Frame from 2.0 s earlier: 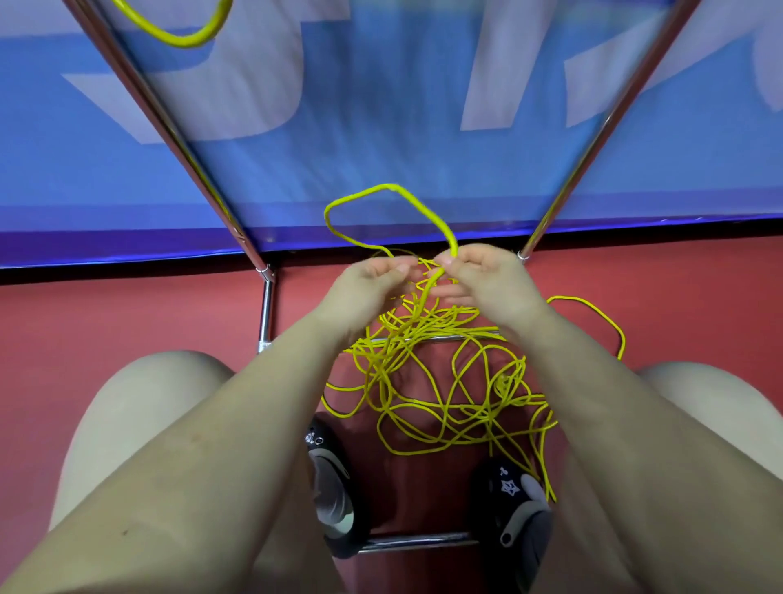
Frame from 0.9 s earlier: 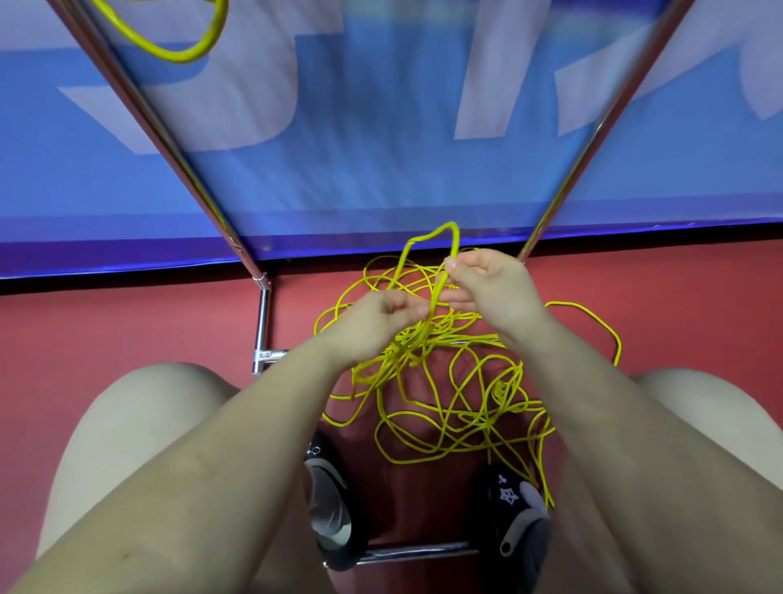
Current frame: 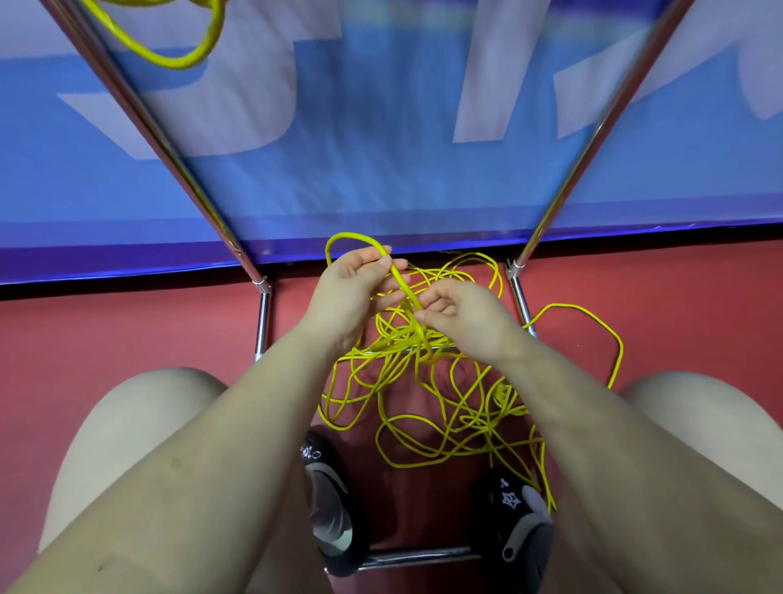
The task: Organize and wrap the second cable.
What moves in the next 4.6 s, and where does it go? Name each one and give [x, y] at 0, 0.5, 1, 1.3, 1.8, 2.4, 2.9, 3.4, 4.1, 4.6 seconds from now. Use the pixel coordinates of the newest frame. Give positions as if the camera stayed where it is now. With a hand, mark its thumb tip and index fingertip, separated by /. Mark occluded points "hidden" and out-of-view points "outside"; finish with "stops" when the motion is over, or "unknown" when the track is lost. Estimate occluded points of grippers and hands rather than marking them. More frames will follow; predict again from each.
loose yellow extension cable: [418, 345] [432, 342] [433, 336] [433, 335] [437, 341] [412, 341] [424, 346] [421, 345] [427, 344] [412, 352]
left hand: [387, 257]/[394, 251] [429, 306]/[418, 302] [425, 318]/[388, 266] [429, 311]/[410, 244] [423, 297]/[418, 292] [326, 254]/[341, 256] [401, 279]/[418, 309] [405, 285]/[416, 285] [425, 306]/[433, 306] [384, 261]/[389, 258]
right hand: [413, 314]/[415, 307] [446, 259]/[447, 262] [477, 238]/[472, 247] [462, 245]/[462, 255] [457, 248]/[447, 257] [447, 292]/[442, 292] [446, 272]/[446, 268] [428, 284]/[421, 277] [467, 248]/[462, 253] [408, 335]/[408, 329]

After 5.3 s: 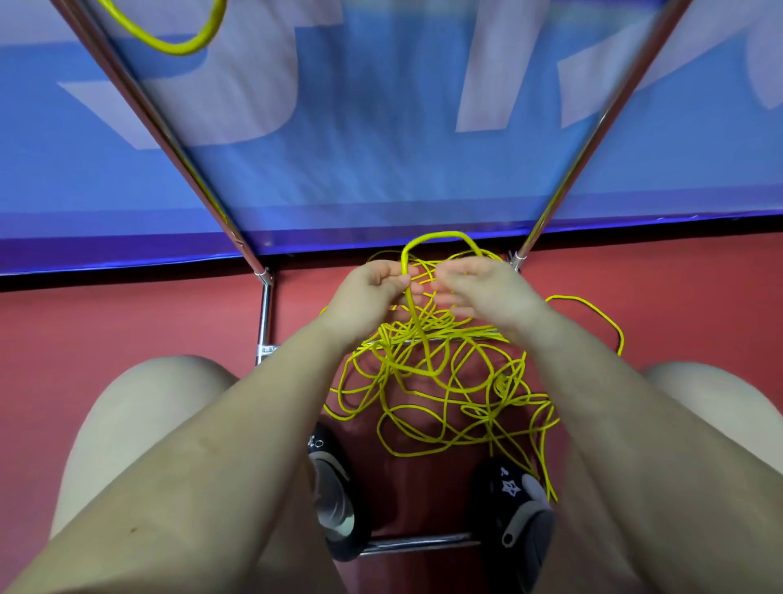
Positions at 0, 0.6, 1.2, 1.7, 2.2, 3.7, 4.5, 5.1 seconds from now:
left hand: [407, 277]/[420, 273] [413, 279]/[423, 274] [395, 263]/[396, 254] [400, 257]/[402, 243] [403, 320]/[400, 322] [399, 269]/[404, 269] [394, 260]/[397, 265] [368, 238]/[375, 237]
right hand: [433, 271]/[430, 267] [432, 261]/[438, 263] [414, 313]/[414, 304] [415, 284]/[424, 285] [474, 235]/[473, 240] [434, 272]/[435, 272] [424, 282]/[427, 269] [425, 259]/[410, 268]

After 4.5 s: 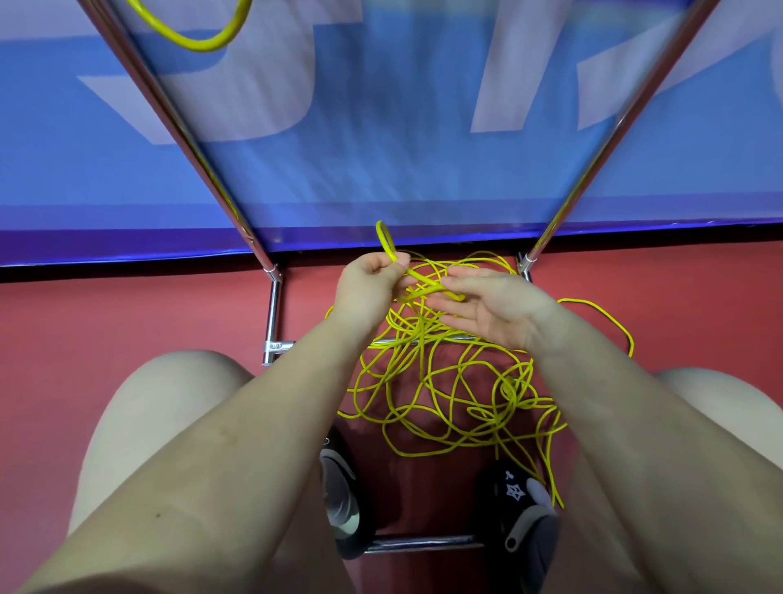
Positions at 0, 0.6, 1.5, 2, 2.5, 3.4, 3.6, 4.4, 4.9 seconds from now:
loose yellow extension cable: [428, 336] [429, 334] [460, 343] [418, 346] [456, 337] [438, 336] [452, 340] [417, 340] [399, 404]
left hand: [407, 260]/[411, 266] [382, 237]/[389, 237] [451, 326]/[464, 321] [407, 260]/[411, 248] [445, 298]/[452, 307] [400, 243]/[417, 249] [448, 314]/[449, 319] [403, 210]/[418, 202] [391, 299]/[401, 285]
right hand: [437, 283]/[440, 270] [439, 260]/[423, 269] [489, 241]/[496, 242] [414, 329]/[418, 331] [479, 240]/[475, 254] [439, 276]/[441, 279] [468, 246]/[467, 257] [425, 289]/[432, 280] [452, 175]/[450, 192]

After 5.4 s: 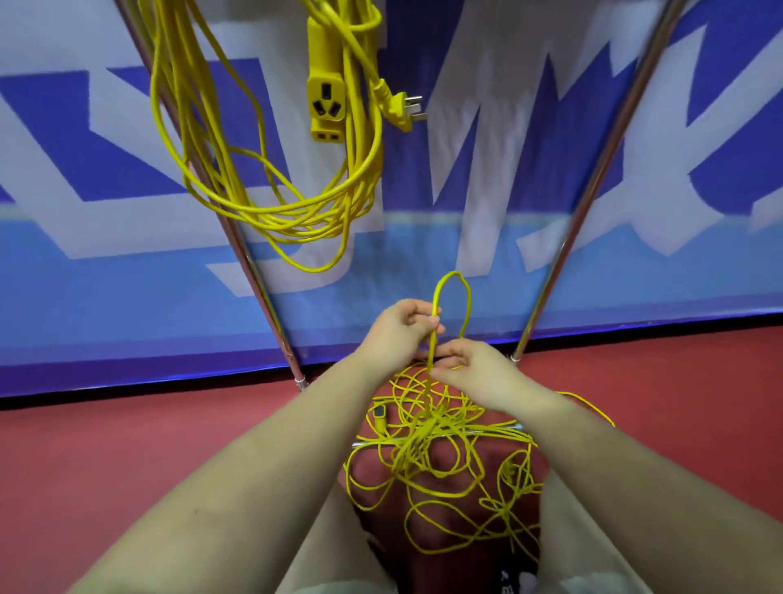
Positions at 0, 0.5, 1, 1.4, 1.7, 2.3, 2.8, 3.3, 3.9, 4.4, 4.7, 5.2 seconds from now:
loose yellow extension cable: [431, 425] [434, 425] [444, 468] [431, 479] [440, 467] [446, 462] [434, 472] [442, 477] [445, 479] [440, 481] [446, 466] [435, 476]
left hand: [434, 318]/[440, 311] [425, 321]/[436, 310] [427, 415]/[429, 400] [410, 398]/[419, 395] [402, 350]/[408, 346] [434, 405]/[438, 398] [408, 355]/[408, 363] [413, 381]/[416, 377] [431, 418]/[430, 425] [377, 369]/[394, 372] [439, 435]/[447, 432] [395, 377]/[402, 384]
right hand: [428, 372]/[428, 357] [437, 367]/[432, 363] [435, 354]/[432, 362] [416, 443]/[411, 419] [421, 412]/[418, 412] [451, 330]/[445, 336] [425, 443]/[422, 428] [442, 388]/[447, 394] [484, 329]/[474, 336] [438, 446]/[434, 448] [454, 379]/[456, 385] [431, 453]/[423, 441]

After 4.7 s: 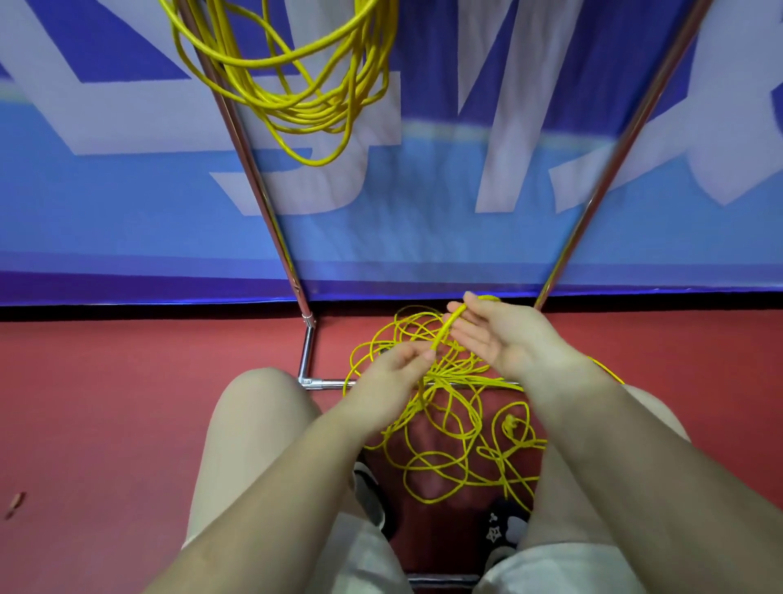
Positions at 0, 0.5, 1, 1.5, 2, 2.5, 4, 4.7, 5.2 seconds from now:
loose yellow extension cable: [440, 382] [427, 390] [457, 387] [435, 397] [446, 409] [428, 405] [450, 403] [430, 407] [445, 400]
left hand: [436, 351]/[446, 348] [393, 283]/[400, 289] [440, 367]/[450, 353] [414, 314]/[417, 305] [443, 378]/[459, 377] [393, 335]/[402, 327] [431, 354]/[444, 344] [403, 336]/[410, 341] [418, 350]/[433, 345]
right hand: [459, 294]/[460, 298] [426, 369]/[419, 357] [483, 295]/[478, 300] [435, 377]/[435, 371] [484, 314]/[480, 319] [421, 379]/[414, 378] [473, 336]/[472, 333] [428, 387]/[424, 378] [461, 330]/[462, 328]

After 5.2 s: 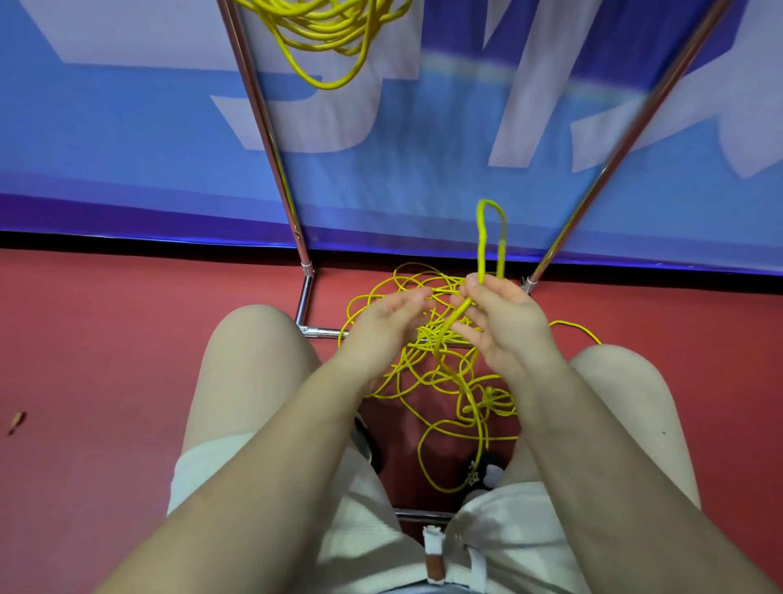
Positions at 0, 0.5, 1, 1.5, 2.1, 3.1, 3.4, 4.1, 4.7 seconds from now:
loose yellow extension cable: [443, 343] [429, 352] [441, 330] [445, 311] [427, 298] [414, 301] [423, 299] [431, 298] [436, 302]
left hand: [420, 293]/[436, 289] [404, 287]/[413, 283] [418, 276]/[431, 263] [427, 276]/[436, 274] [417, 236]/[429, 229] [392, 225]/[399, 225] [407, 231]/[422, 233] [414, 233]/[425, 252] [438, 252]/[432, 269]
right hand: [465, 276]/[466, 274] [428, 304]/[427, 290] [452, 272]/[455, 265] [461, 228]/[457, 222] [440, 239]/[440, 240] [406, 279]/[410, 270] [427, 257]/[429, 256] [463, 238]/[464, 245] [481, 236]/[475, 244]

